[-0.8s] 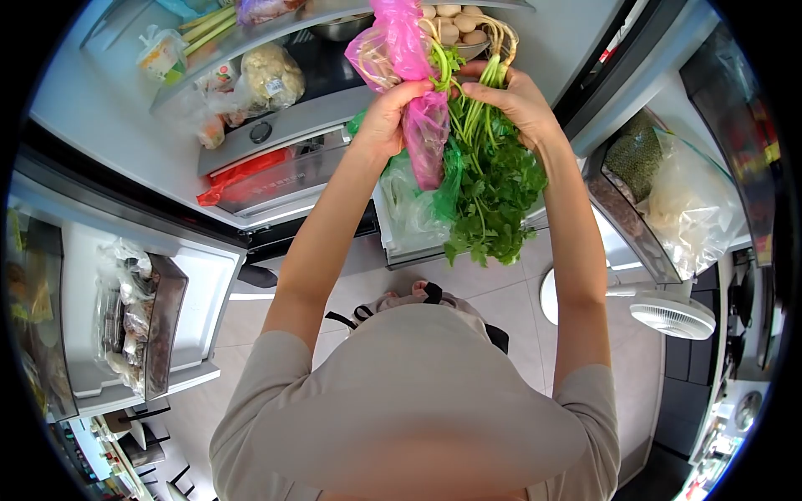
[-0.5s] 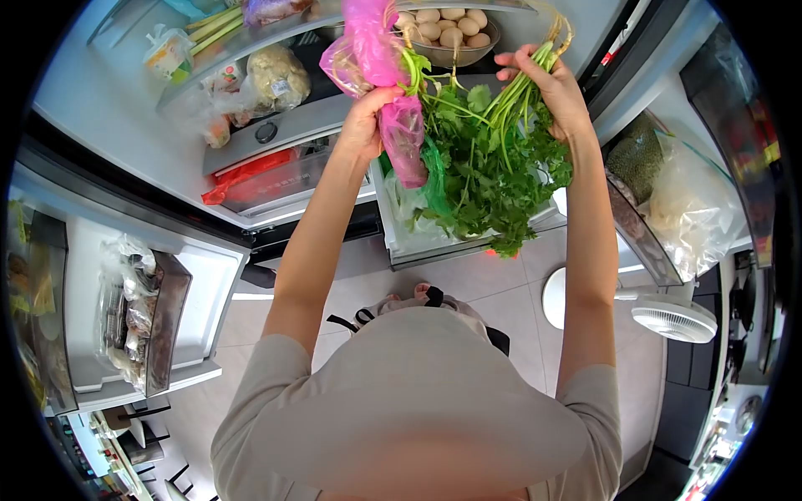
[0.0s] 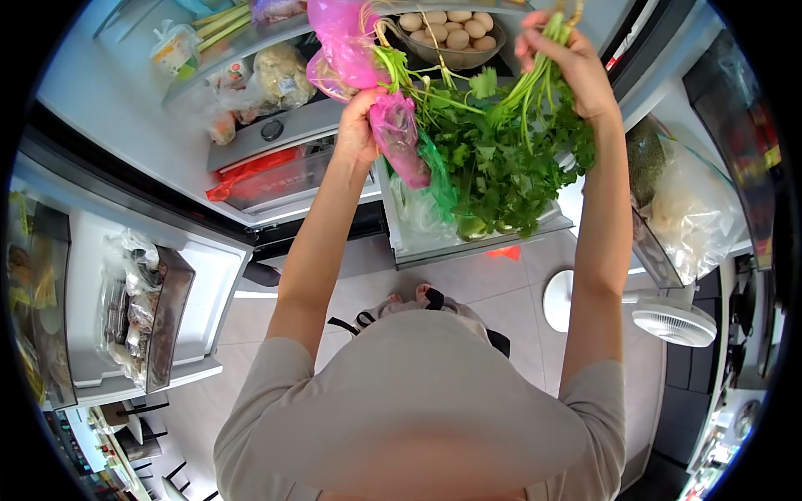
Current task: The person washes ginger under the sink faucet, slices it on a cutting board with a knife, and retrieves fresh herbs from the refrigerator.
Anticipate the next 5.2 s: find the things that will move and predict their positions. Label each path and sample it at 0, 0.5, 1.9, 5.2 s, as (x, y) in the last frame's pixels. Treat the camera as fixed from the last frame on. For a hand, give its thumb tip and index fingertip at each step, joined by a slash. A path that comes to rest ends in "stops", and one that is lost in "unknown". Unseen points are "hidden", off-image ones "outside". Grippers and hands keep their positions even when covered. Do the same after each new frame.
pink plastic bag with cilantro sprigs: (386, 100) (375, 108) (414, 156) hidden
large cilantro bunch with roots: (533, 125) (550, 87) (585, 75) hidden
fridge door with dried goods packets: (138, 304) (138, 304) (138, 304) (245, 147)
left hand: (378, 88)/(390, 74) (372, 104)/(380, 80) (400, 154)/(410, 135) unknown
right hand: (528, 37)/(520, 30) outside unknown

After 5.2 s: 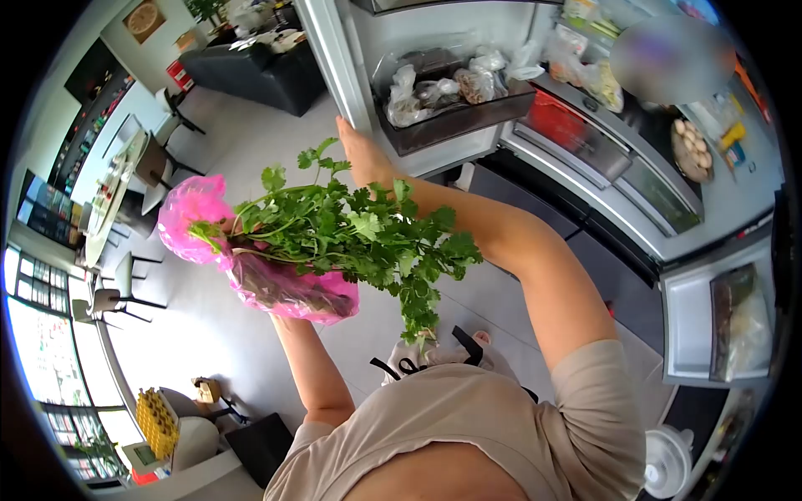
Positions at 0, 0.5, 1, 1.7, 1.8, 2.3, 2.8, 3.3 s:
pink plastic bag with cilantro sprigs: hidden hidden (470, 350) (554, 405) (551, 397) (554, 394) outside outside
fridge door with dried goods packets: (432, 75) (424, 57) outside outside outside outside outside hidden
fridge door with bags and yellow boxes: (727, 319) (727, 319) (727, 319) (750, 369) (756, 365) (718, 248) (718, 248) hidden
right hand: (369, 144)/(352, 123) (490, 254)/(477, 217) unknown

